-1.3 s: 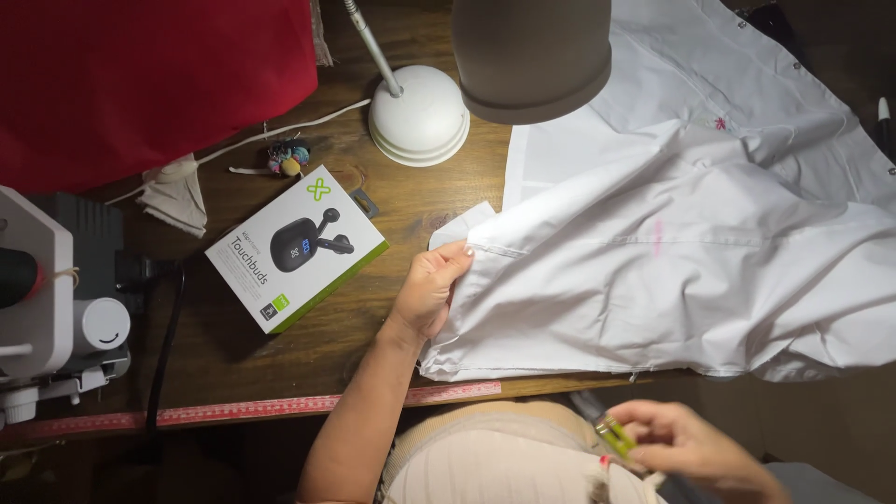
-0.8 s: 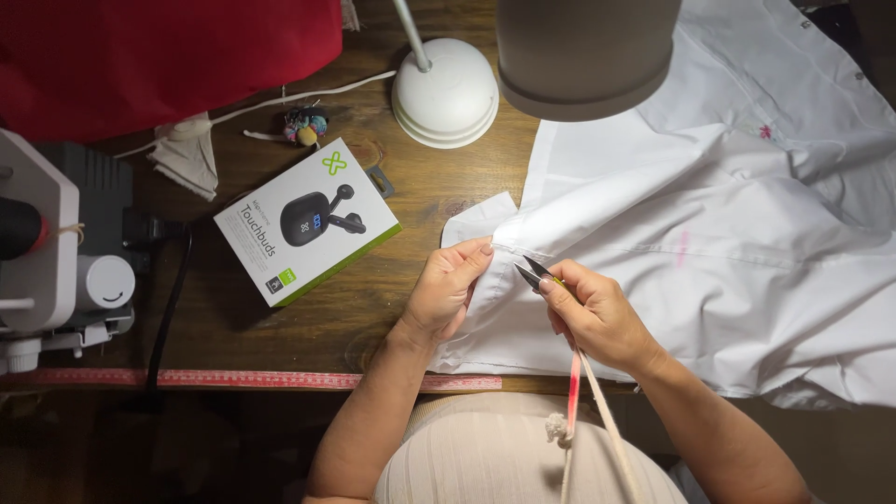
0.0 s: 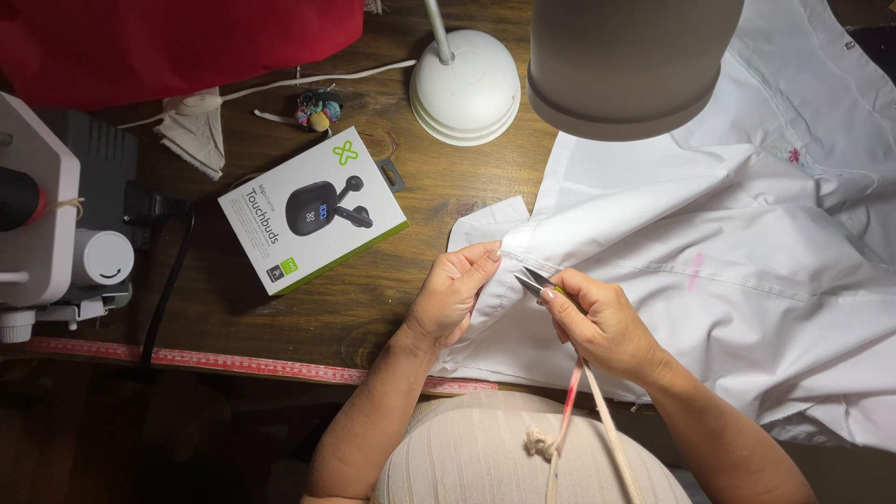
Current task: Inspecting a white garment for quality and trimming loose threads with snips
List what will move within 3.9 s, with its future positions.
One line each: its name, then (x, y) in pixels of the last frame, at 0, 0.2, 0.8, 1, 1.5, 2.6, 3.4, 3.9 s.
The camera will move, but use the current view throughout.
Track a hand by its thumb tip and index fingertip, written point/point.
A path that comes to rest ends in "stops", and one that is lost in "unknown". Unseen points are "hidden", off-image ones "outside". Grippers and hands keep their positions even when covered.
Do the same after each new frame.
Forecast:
white garment: (707, 252) (706, 254) (703, 256) (702, 257) (696, 256) (680, 273) (680, 267) (683, 266)
yellow-green thread snips: (546, 290) (542, 292) (537, 298) (538, 303) (552, 315) (493, 366) (494, 362) (497, 355)
left hand: (506, 253)/(524, 241) (508, 255)/(523, 243) (518, 301)/(518, 295) (519, 301)/(517, 302) (463, 353)/(465, 288) (486, 381)/(454, 320) (484, 365)/(477, 367) (482, 363)/(475, 369)
right hand: (548, 294)/(546, 315) (543, 297)/(543, 318) (536, 300)/(535, 320) (536, 306)/(532, 324) (556, 317)/(546, 331) (499, 371)/(493, 384) (501, 365)/(497, 376) (504, 357)/(504, 368)

